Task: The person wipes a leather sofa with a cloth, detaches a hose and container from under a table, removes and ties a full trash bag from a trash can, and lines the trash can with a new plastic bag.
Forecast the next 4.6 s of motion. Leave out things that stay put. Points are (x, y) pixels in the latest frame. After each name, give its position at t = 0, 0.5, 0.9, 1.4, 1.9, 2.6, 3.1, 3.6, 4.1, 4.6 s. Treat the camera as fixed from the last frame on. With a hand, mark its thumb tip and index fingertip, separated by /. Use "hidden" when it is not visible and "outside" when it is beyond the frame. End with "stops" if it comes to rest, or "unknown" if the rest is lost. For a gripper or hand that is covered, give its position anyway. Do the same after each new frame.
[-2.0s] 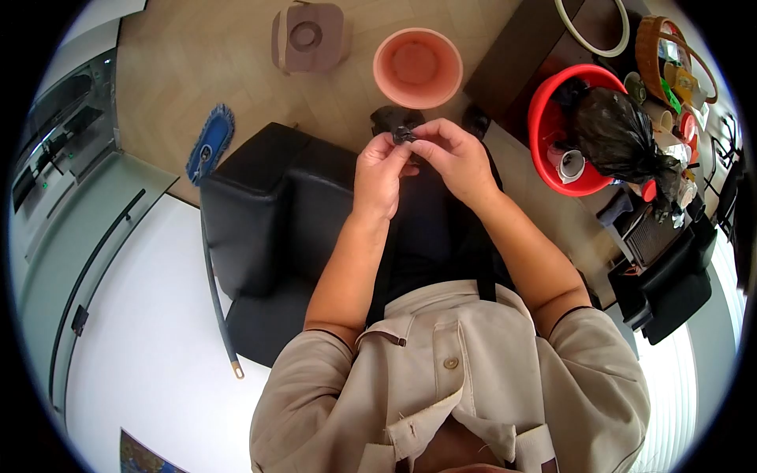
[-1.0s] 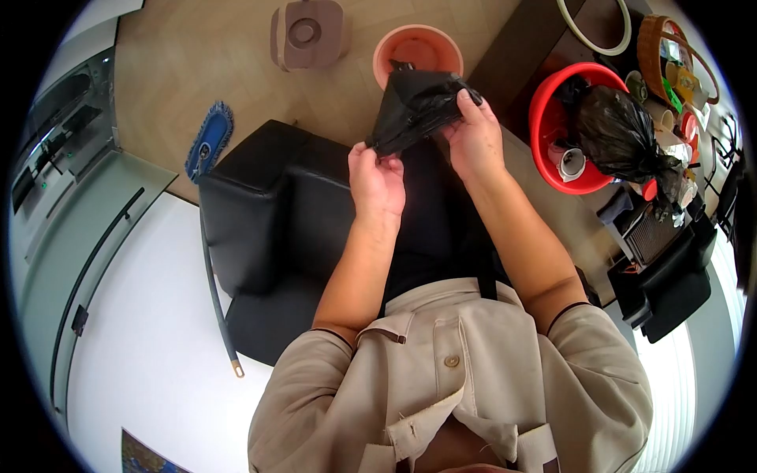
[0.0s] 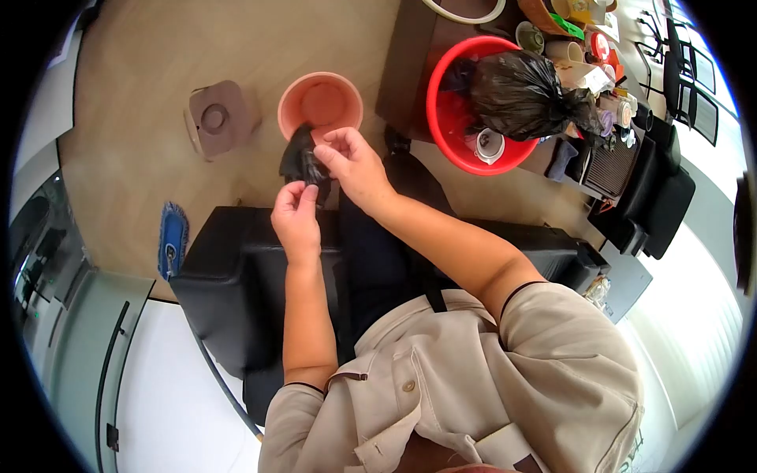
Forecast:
black plastic bin liner: (303, 161) (316, 178) (317, 181) (318, 175) (346, 167) (322, 160) (305, 157) (328, 163) (300, 133) (299, 162)
left hand: (310, 185)/(308, 185) (303, 189)/(308, 188) (305, 193)/(309, 191) (303, 196)/(303, 196) (320, 208)/(318, 200) (265, 212)/(262, 207) (219, 183)/(223, 176) (269, 228)/(272, 215) (243, 216)/(245, 206) (260, 231)/(263, 221)
right hand: (319, 150)/(328, 146) (314, 196)/(321, 187) (329, 187)/(332, 188) (344, 162)/(345, 166) (365, 124)/(361, 127) (387, 94)/(379, 90) (354, 76)/(347, 71) (400, 109)/(406, 98) (390, 106)/(382, 105) (363, 93)/(363, 88)

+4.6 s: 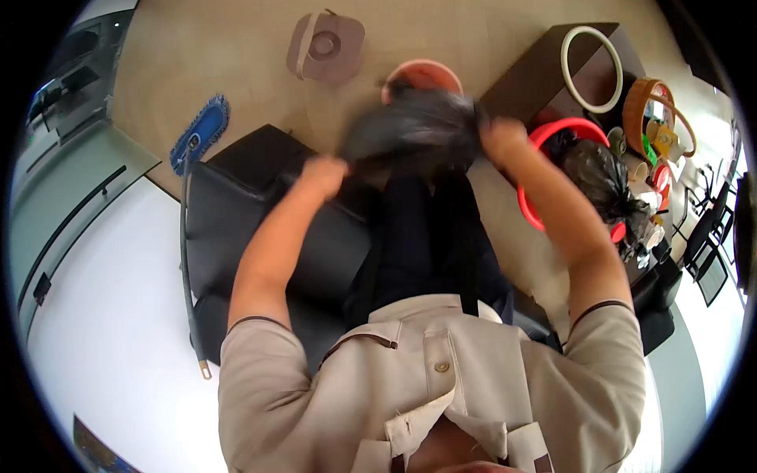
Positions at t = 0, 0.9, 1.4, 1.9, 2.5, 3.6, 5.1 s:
black plastic bin liner: (414, 130) (400, 153) (432, 207) (422, 178) (429, 119) (412, 95) (421, 87)
left hand: (335, 167)/(341, 160) (344, 171)/(343, 150) (423, 251)/(419, 244) (401, 224)/(395, 226) (425, 128)/(423, 134) (370, 100)/(369, 99) (375, 101)/(376, 72)
right hand: (498, 111)/(498, 107) (474, 180)/(472, 170) (449, 185)/(446, 173) (452, 127)/(449, 127) (447, 86)/(446, 80) (423, 97)/(431, 84) (437, 84)/(447, 60)

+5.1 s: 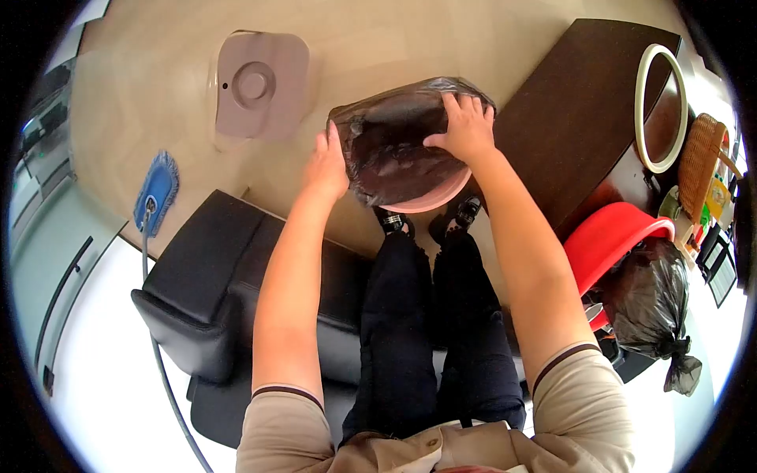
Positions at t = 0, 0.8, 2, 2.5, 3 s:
cream plastic bin rim ring: (661, 108) (661, 108) (661, 108) (661, 108) (413, 133)
left hand: (332, 173)/(329, 122) (398, 211)/(399, 209) (375, 213)/(375, 206) (341, 258)/(340, 252) (319, 228)/(333, 216)
right hand: (430, 133)/(446, 89) (444, 203)/(443, 200) (488, 151)/(474, 158) (652, 131)/(620, 96) (447, 204)/(436, 221)

